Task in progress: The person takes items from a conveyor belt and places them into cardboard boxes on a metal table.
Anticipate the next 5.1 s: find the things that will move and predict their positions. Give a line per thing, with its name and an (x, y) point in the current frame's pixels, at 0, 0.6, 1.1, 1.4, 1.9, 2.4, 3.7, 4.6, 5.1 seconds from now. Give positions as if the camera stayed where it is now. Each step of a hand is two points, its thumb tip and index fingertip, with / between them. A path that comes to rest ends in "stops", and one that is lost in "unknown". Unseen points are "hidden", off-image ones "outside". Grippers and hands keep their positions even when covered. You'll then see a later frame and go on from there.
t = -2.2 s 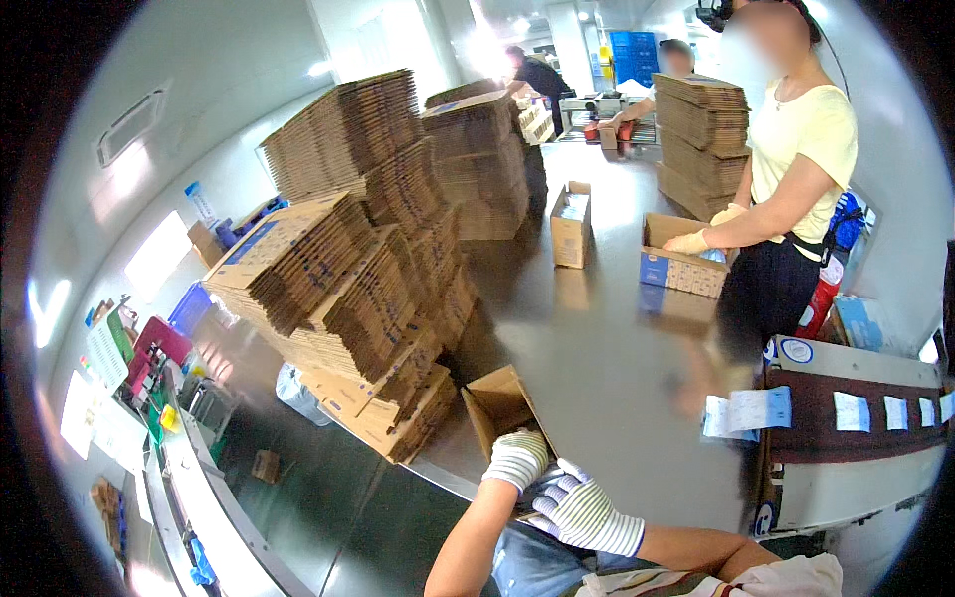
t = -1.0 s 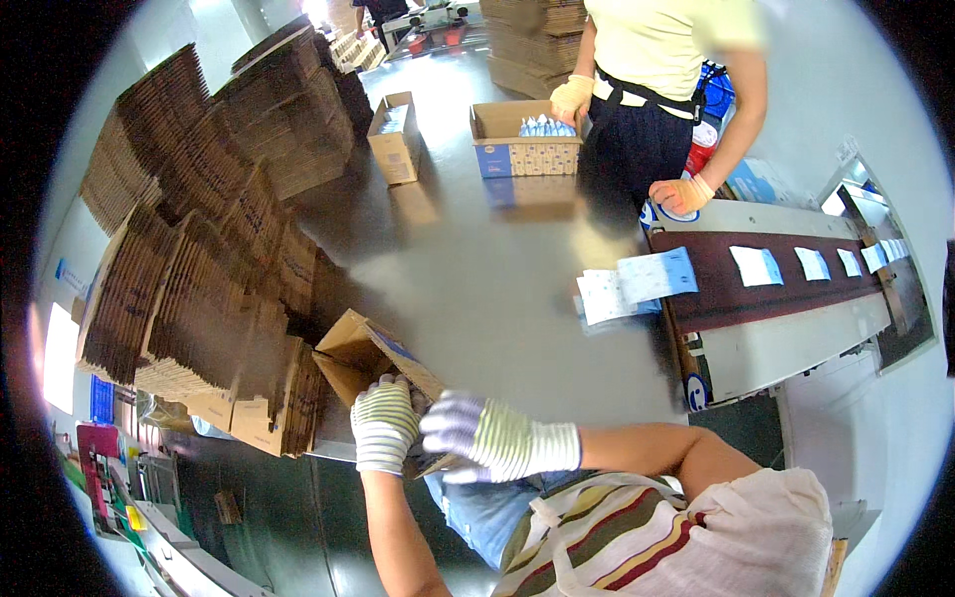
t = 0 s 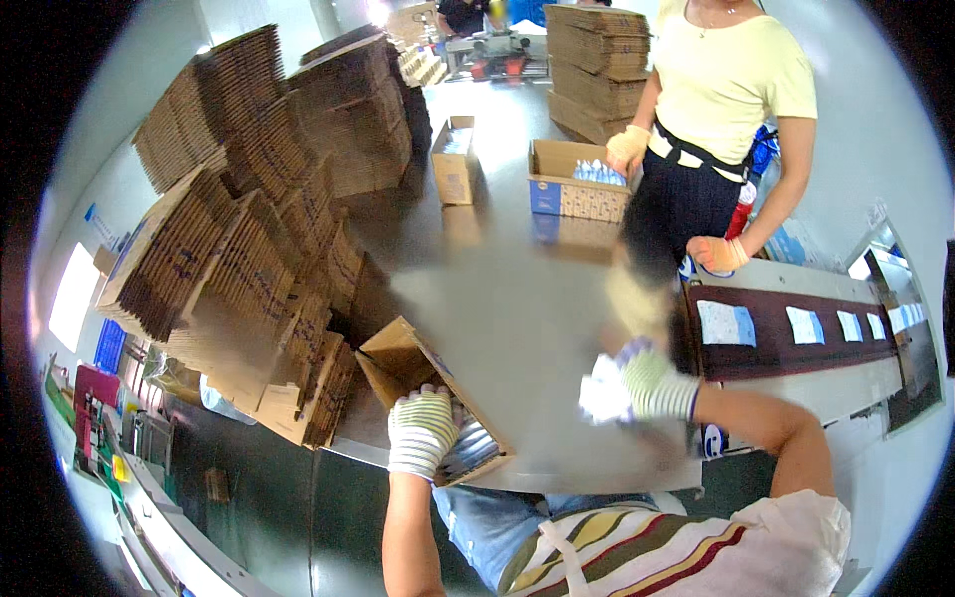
open cardboard box with blue label: (430, 397) (429, 396) (430, 398) (432, 396) (429, 394) (442, 401) (436, 326) (441, 210) (463, 142)
bunch of white and blue packets: (612, 388) (553, 392) (551, 400) (549, 413) (511, 379) (434, 349) (428, 292) (443, 192) hidden
single white and blue packet: hidden hidden (567, 366) (569, 342) stops
left hand: (456, 412)/(438, 398) (458, 409)/(442, 398) (459, 412)/(443, 400) (459, 408)/(443, 399) (456, 408)/(448, 399) (469, 410)/(457, 398) (438, 345)/(425, 298) (396, 305)/(402, 277) (176, 156)/(187, 106)
right hand: (627, 411)/(624, 362) (563, 417)/(547, 358) (556, 421)/(547, 367) (555, 430)/(548, 390) (539, 397)/(525, 398) (448, 376)/(422, 356) (444, 427)/(433, 414) (424, 238)/(428, 233) (499, 346)/(494, 307)

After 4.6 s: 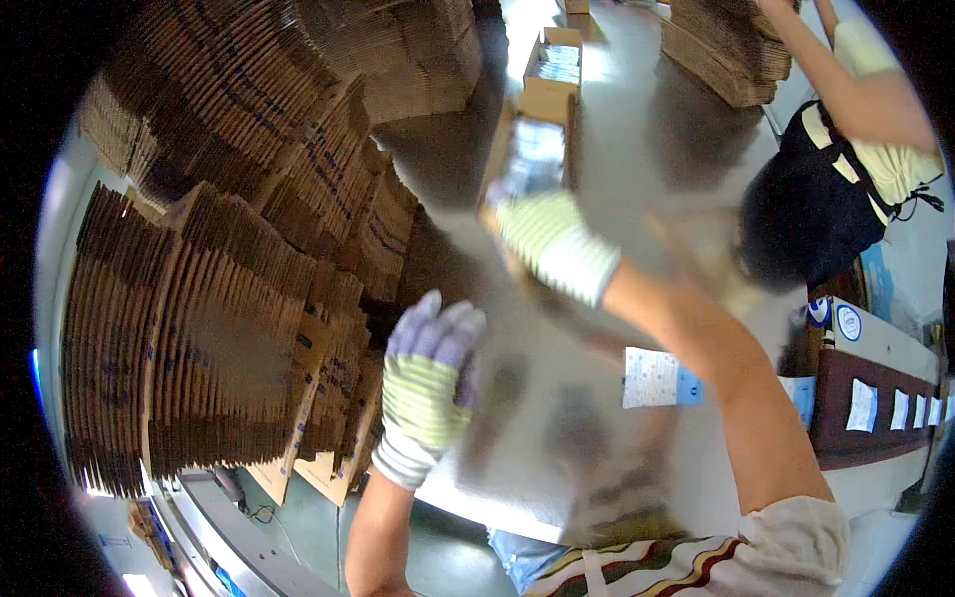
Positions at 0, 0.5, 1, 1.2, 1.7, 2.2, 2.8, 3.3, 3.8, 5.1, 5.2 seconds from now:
open cardboard box with blue label: (530, 172) (566, 67) stops
folding cardboard box with blue label: hidden hidden (96, 286) (100, 281) (92, 311) (523, 517) (548, 471) (554, 475) (539, 443) (527, 438) (506, 431)
right hand: (503, 214)/(507, 203) (591, 373)/(590, 316) (617, 449)/(618, 395) (617, 453)/(619, 399) (620, 425)/(624, 371) (736, 318)/(719, 266) (646, 460)/(660, 382) (634, 474)/(645, 450) (604, 438)/(601, 418) (546, 521)/(521, 495) (549, 530)/(527, 503)

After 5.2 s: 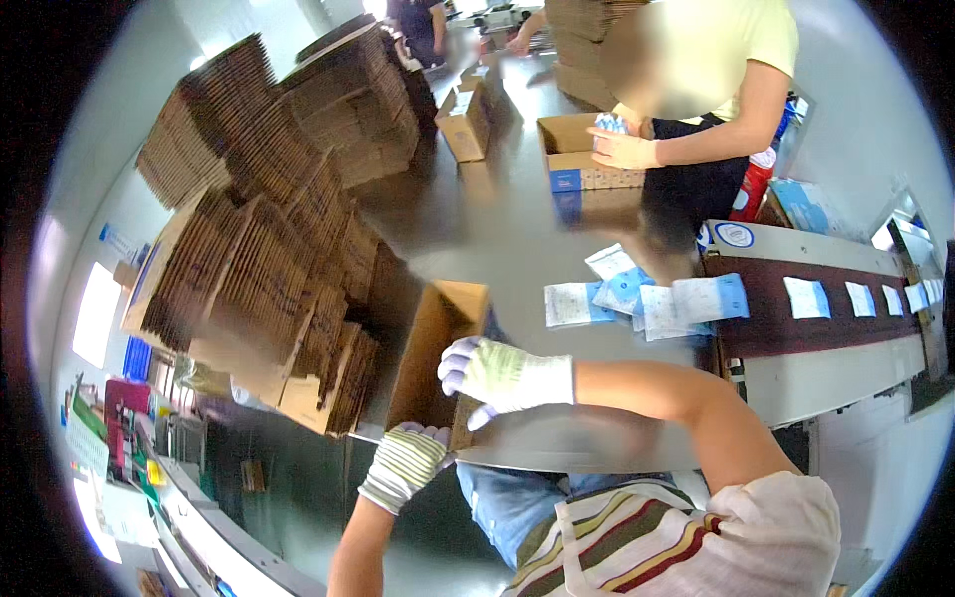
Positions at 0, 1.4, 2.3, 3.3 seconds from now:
folding cardboard box with blue label: (440, 363) (408, 355) (425, 348) (423, 378)
bunch of white and blue packets: (668, 310) (600, 373) (434, 396) (479, 430)
left hand: (443, 459)/(427, 440) (440, 416)/(429, 388) (506, 429)/(495, 431) (480, 414)/(464, 416)
right hand: (473, 421)/(447, 388) (610, 343)/(575, 355) (470, 415)/(460, 368) (497, 393)/(485, 335)

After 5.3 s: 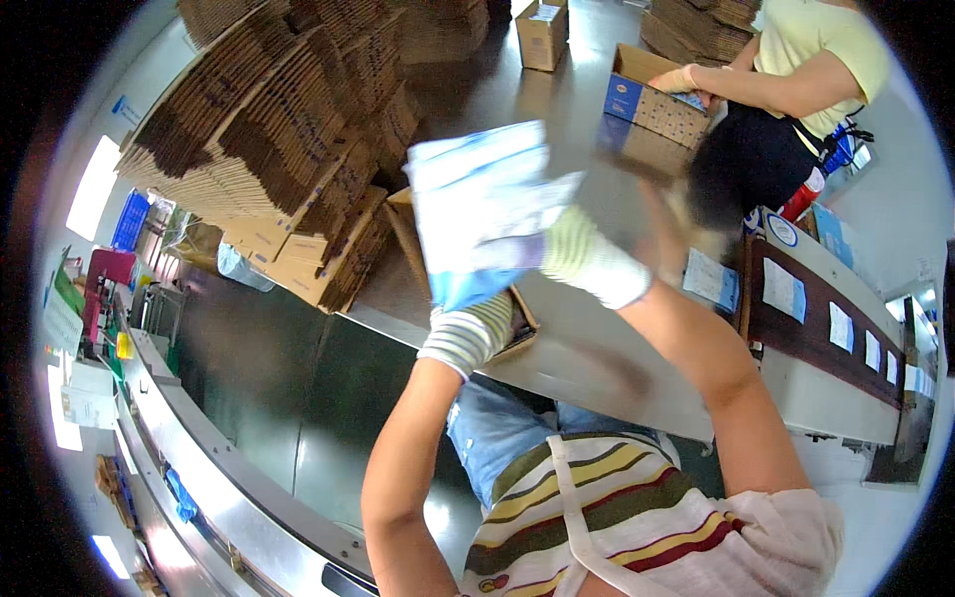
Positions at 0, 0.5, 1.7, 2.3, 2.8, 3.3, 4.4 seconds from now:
folding cardboard box with blue label: (455, 284) (478, 262) (472, 265) (477, 258) (485, 261) (483, 257) (476, 280)
bunch of white and blue packets: (480, 209) (453, 236) hidden hidden hidden hidden hidden
left hand: (505, 305)/(493, 298) (519, 273)/(504, 274) (494, 310)/(489, 280) (490, 308)/(487, 283) (485, 311)/(478, 289) (483, 306)/(478, 282) (483, 317)/(477, 285)
right hand: (493, 260)/(478, 237) (483, 241)/(481, 215) (494, 373)/(480, 363) (492, 375)/(480, 364) (485, 375)/(474, 365) (482, 374)/(474, 362) (796, 274)/(796, 264)

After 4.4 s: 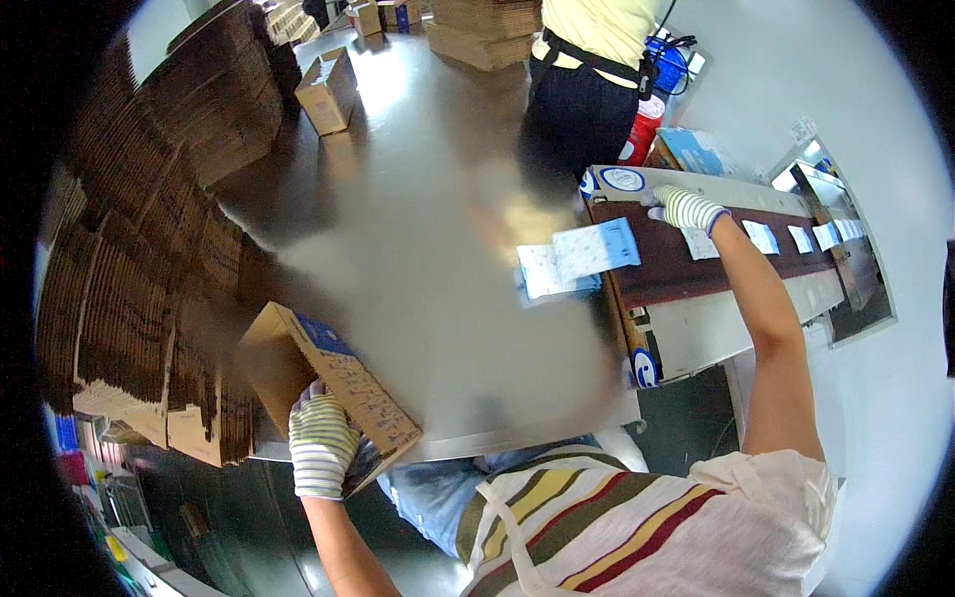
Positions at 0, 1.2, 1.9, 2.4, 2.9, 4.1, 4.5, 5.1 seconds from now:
folding cardboard box with blue label: (325, 391) (314, 393) (327, 386) (306, 366) (289, 165) (333, 91) stops
bunch of white and blue packets: (560, 269) (387, 351) (279, 371) (311, 350) (302, 147) hidden hidden hidden
left hand: (352, 418)/(334, 391) (371, 405)/(347, 377) (380, 395)/(355, 375) (382, 402)/(361, 366) (204, 267)/(196, 231) unknown
right hand: (652, 213)/(649, 203) (426, 366)/(399, 304) (288, 367)/(263, 315) (346, 445)/(339, 425) (287, 194)/(286, 186) (376, 354)/(367, 335) (378, 327)/(375, 297) (413, 312)/(406, 313)

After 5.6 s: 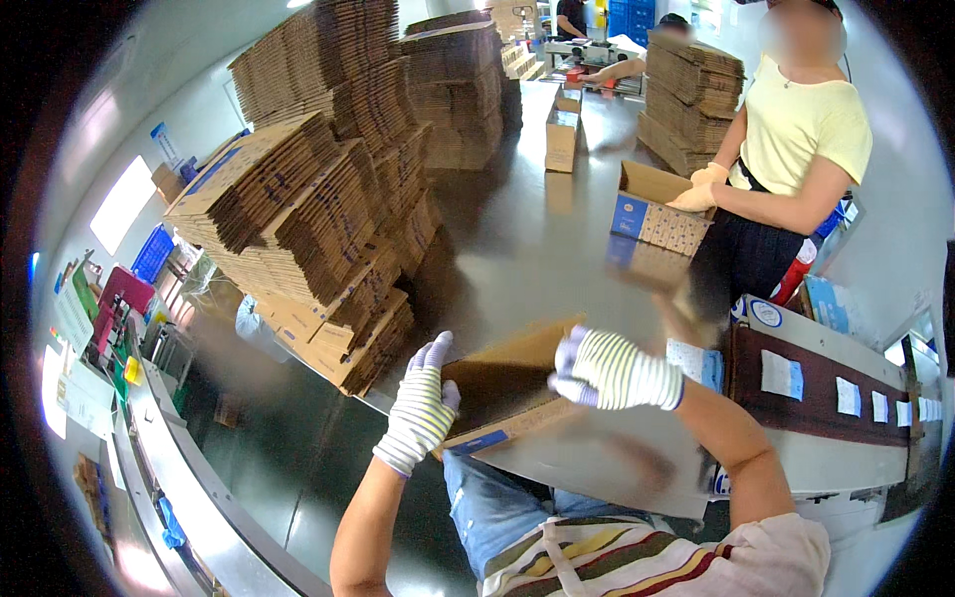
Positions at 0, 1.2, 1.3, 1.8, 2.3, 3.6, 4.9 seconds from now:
folding cardboard box with blue label: (510, 388) (505, 335) (538, 368) (532, 395) (495, 377) (474, 476) (742, 510)
left hand: (437, 387)/(435, 337) (511, 403)/(491, 375) (531, 428)/(526, 406) (439, 457)/(419, 420) (482, 444)/(467, 445) outside/(441, 579) outside
right hand: (565, 385)/(572, 364) (542, 357)/(567, 295) (514, 380)/(529, 319) (522, 451)/(533, 427) (512, 390)/(518, 382) (506, 544)/(532, 534) (792, 559)/(786, 548)

